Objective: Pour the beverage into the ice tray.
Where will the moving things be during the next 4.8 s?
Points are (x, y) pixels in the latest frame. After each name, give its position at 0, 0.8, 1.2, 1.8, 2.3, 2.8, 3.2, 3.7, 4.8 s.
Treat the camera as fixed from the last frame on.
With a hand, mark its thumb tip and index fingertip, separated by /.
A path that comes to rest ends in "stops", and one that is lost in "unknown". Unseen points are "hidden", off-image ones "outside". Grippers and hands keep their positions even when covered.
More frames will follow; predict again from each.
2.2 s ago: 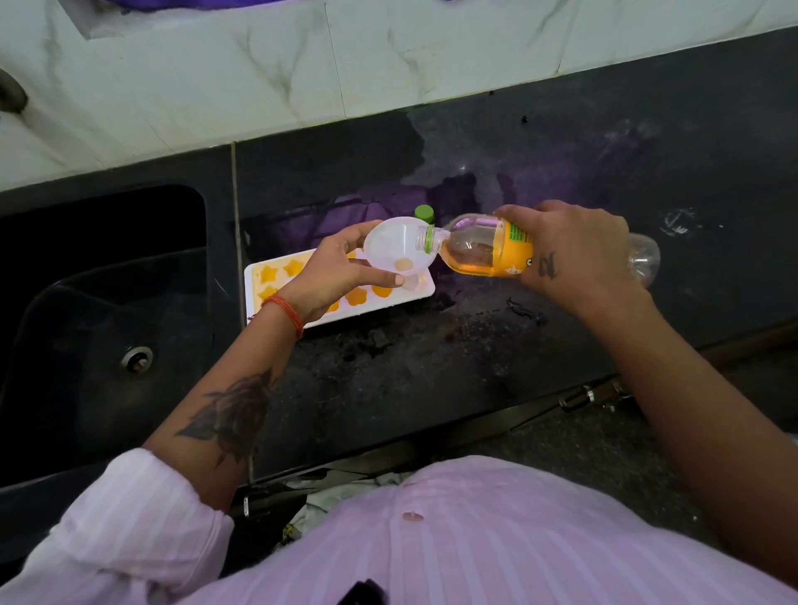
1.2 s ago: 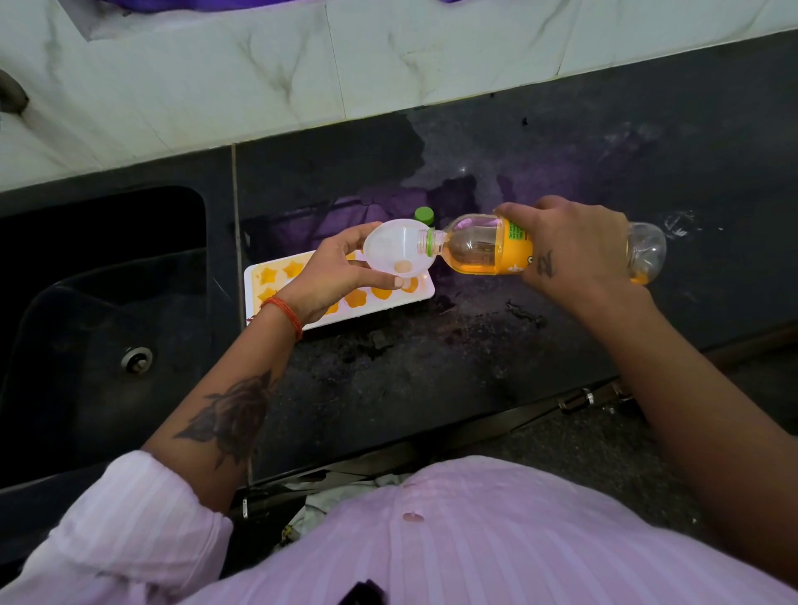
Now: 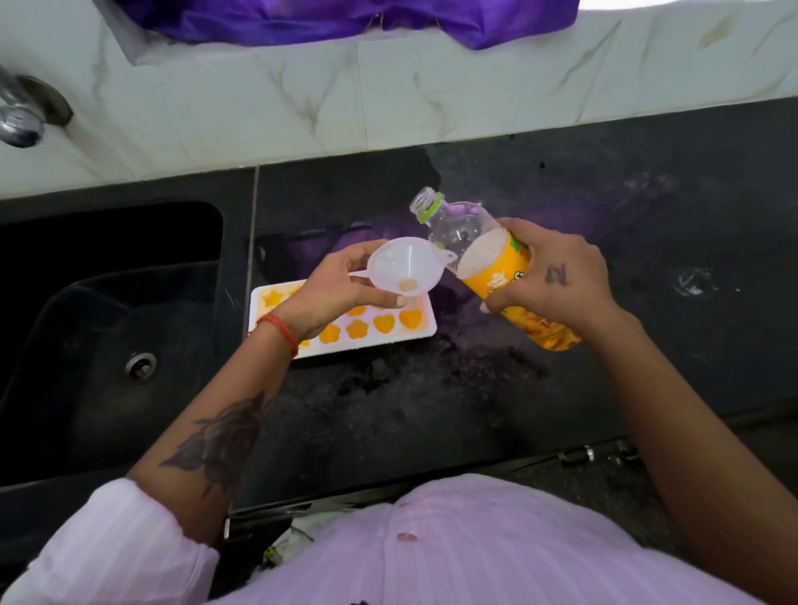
plastic beverage bottle with yellow label: (499, 271) (445, 171) (401, 174) (397, 190) (398, 187) (395, 188) (394, 185) (396, 192) (396, 194)
small white funnel: (407, 266) (310, 204) (314, 224) (305, 216) stops
green bottle cap: (432, 250) (432, 250) (432, 250) (432, 250) (433, 250) (399, 74) (385, 96) (387, 100) (390, 105)
left hand: (401, 301)/(396, 246) (319, 241)/(294, 182) (315, 253)/(302, 196) (352, 227)/(313, 161) (419, 198)/(386, 152) (404, 194)/(375, 137) (402, 178)/(384, 128) (408, 201)/(380, 150) (410, 191)/(384, 139)
right hand: (476, 300)/(488, 224) (413, 194)/(450, 136) (373, 191)/(409, 143) (379, 229)/(402, 154) (422, 263)/(423, 242) (396, 100)/(386, 71) (375, 103)/(373, 96) (387, 107)/(360, 98) (360, 112)/(401, 95)

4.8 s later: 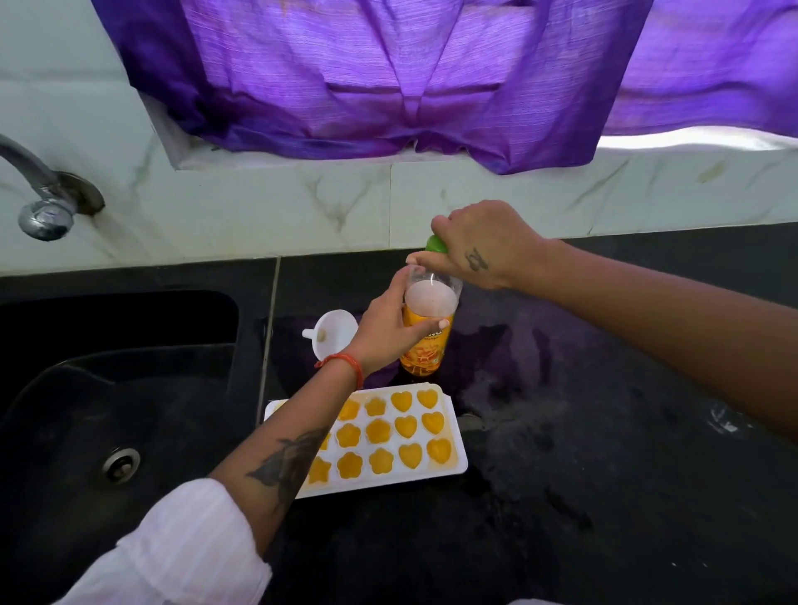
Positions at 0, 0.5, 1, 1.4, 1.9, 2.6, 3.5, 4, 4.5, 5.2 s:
plastic beverage bottle with yellow label: (429, 316) (425, 319) (430, 319) (425, 319) (424, 319) (424, 283) (403, 221) stops
small white funnel: (333, 334) (333, 334) (333, 334) (333, 334) (333, 334) (333, 334) (333, 334) (326, 342) (305, 311) (325, 264)
green bottle cap: (436, 244) (430, 246) (438, 253) (434, 250) (429, 245) (431, 214) (403, 155) stops
left hand: (446, 318)/(420, 263) (439, 321)/(419, 261) (446, 326)/(425, 266) (445, 320)/(414, 265) (441, 322)/(410, 265) (422, 296)/(406, 259) (358, 269)/(346, 255) (311, 326)/(317, 346) (305, 294)/(311, 303) (321, 255)/(320, 246)
right hand: (408, 251)/(445, 231) (416, 252)/(420, 229) (410, 252)/(434, 245) (393, 222)/(428, 222) (412, 241)/(428, 217) (410, 311)/(435, 268) (407, 249)/(428, 229) (343, 314)/(336, 310) (340, 304)/(325, 293) (396, 351)/(393, 334)

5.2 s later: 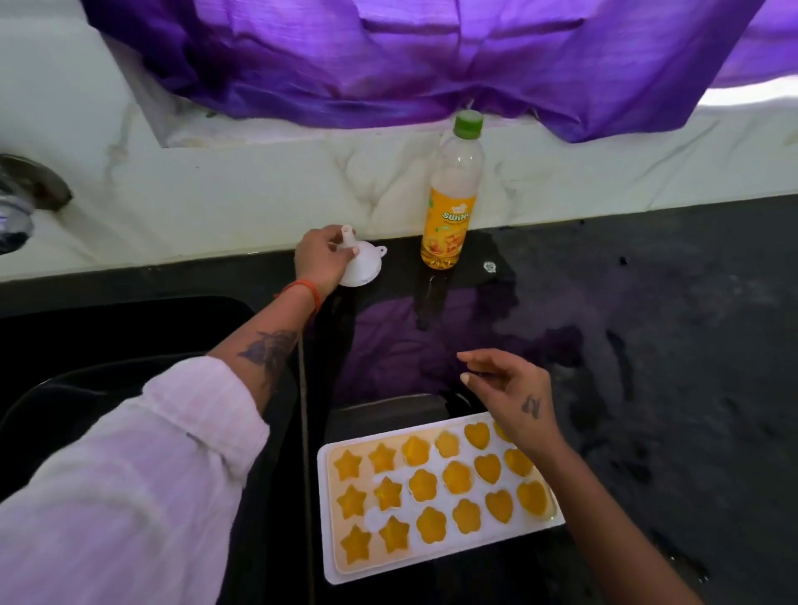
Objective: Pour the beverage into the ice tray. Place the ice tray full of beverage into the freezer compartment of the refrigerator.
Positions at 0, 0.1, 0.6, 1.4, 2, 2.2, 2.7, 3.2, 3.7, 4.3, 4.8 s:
left hand: (355, 250)/(350, 238) (356, 255)/(351, 243) (355, 306)/(344, 278) outside unknown
right hand: (465, 375)/(461, 354) (468, 375)/(464, 355) (480, 380)/(475, 361) outside/(331, 582) unknown

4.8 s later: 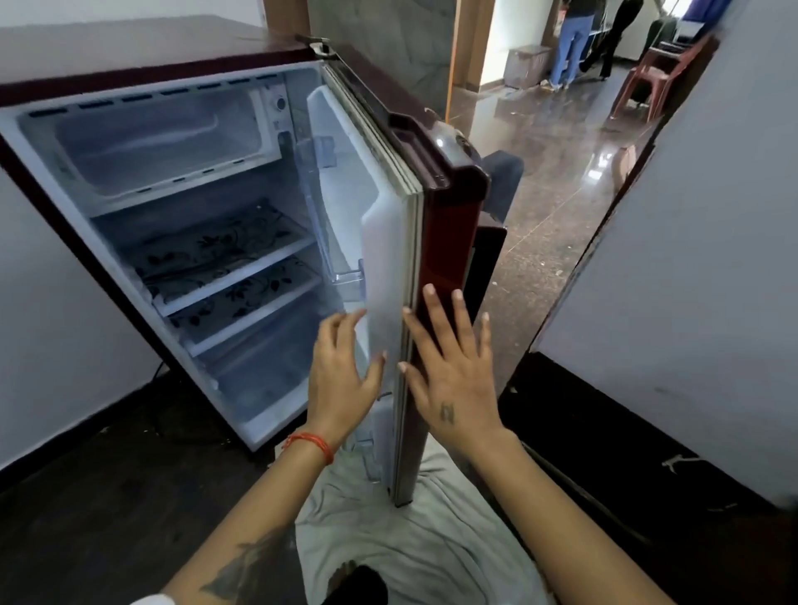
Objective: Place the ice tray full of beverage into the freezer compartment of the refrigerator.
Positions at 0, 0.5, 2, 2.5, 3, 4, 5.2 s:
maroon refrigerator door: (393, 281) (394, 209) stops
left hand: (382, 350)/(364, 308) (452, 289)/(447, 235) outside outside unknown
right hand: (405, 362)/(410, 307) (457, 299)/(465, 251) outside unknown

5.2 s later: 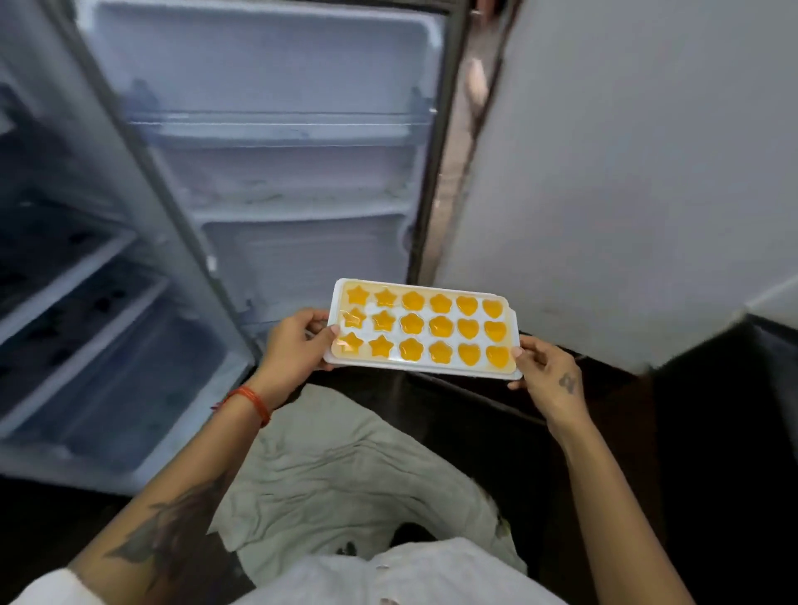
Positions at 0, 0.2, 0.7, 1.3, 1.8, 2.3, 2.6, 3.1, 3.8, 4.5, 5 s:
white ice tray with shaped molds: (425, 327) (333, 304) (126, 292) outside outside outside outside outside outside stops
left hand: (335, 324)/(336, 317) (236, 322)/(237, 314) outside outside outside outside outside outside outside (329, 299)/(320, 283) (406, 189)/(387, 113)
right hand: (516, 345)/(515, 335) (418, 297)/(415, 292) (210, 245)/(206, 247) (10, 161)/(4, 166) outside outside outside outside (1, 189)/(1, 171) (383, 261)/(390, 249) (438, 149)/(449, 125)

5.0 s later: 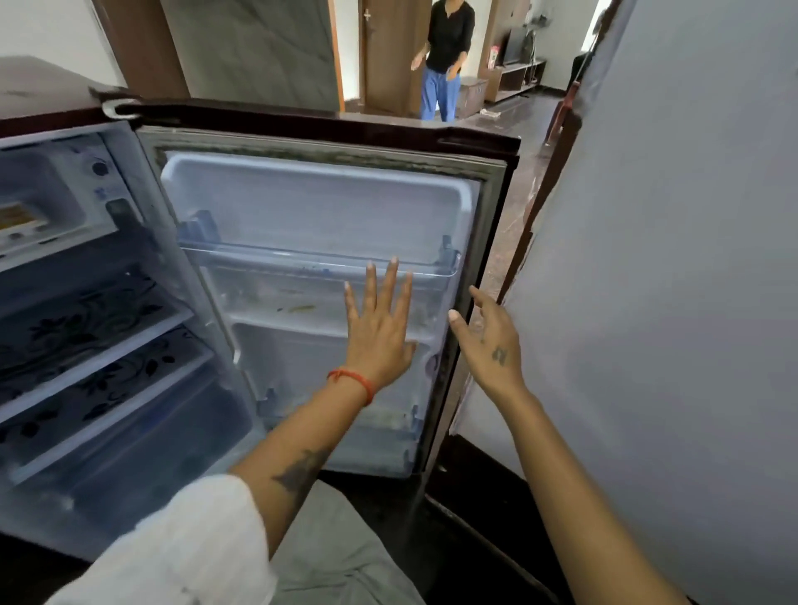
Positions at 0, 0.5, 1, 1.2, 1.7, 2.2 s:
maroon refrigerator door: (330, 287) (342, 297) (310, 343) (290, 362) (128, 364) (105, 321)
left hand: (417, 338)/(405, 267) (421, 300)/(397, 281) (300, 389)/(284, 343) (161, 455)/(147, 395) outside outside
right hand: (452, 310)/(473, 283) (468, 308)/(488, 286) (412, 379)/(444, 340) (309, 466)/(353, 413) outside/(39, 480) outside

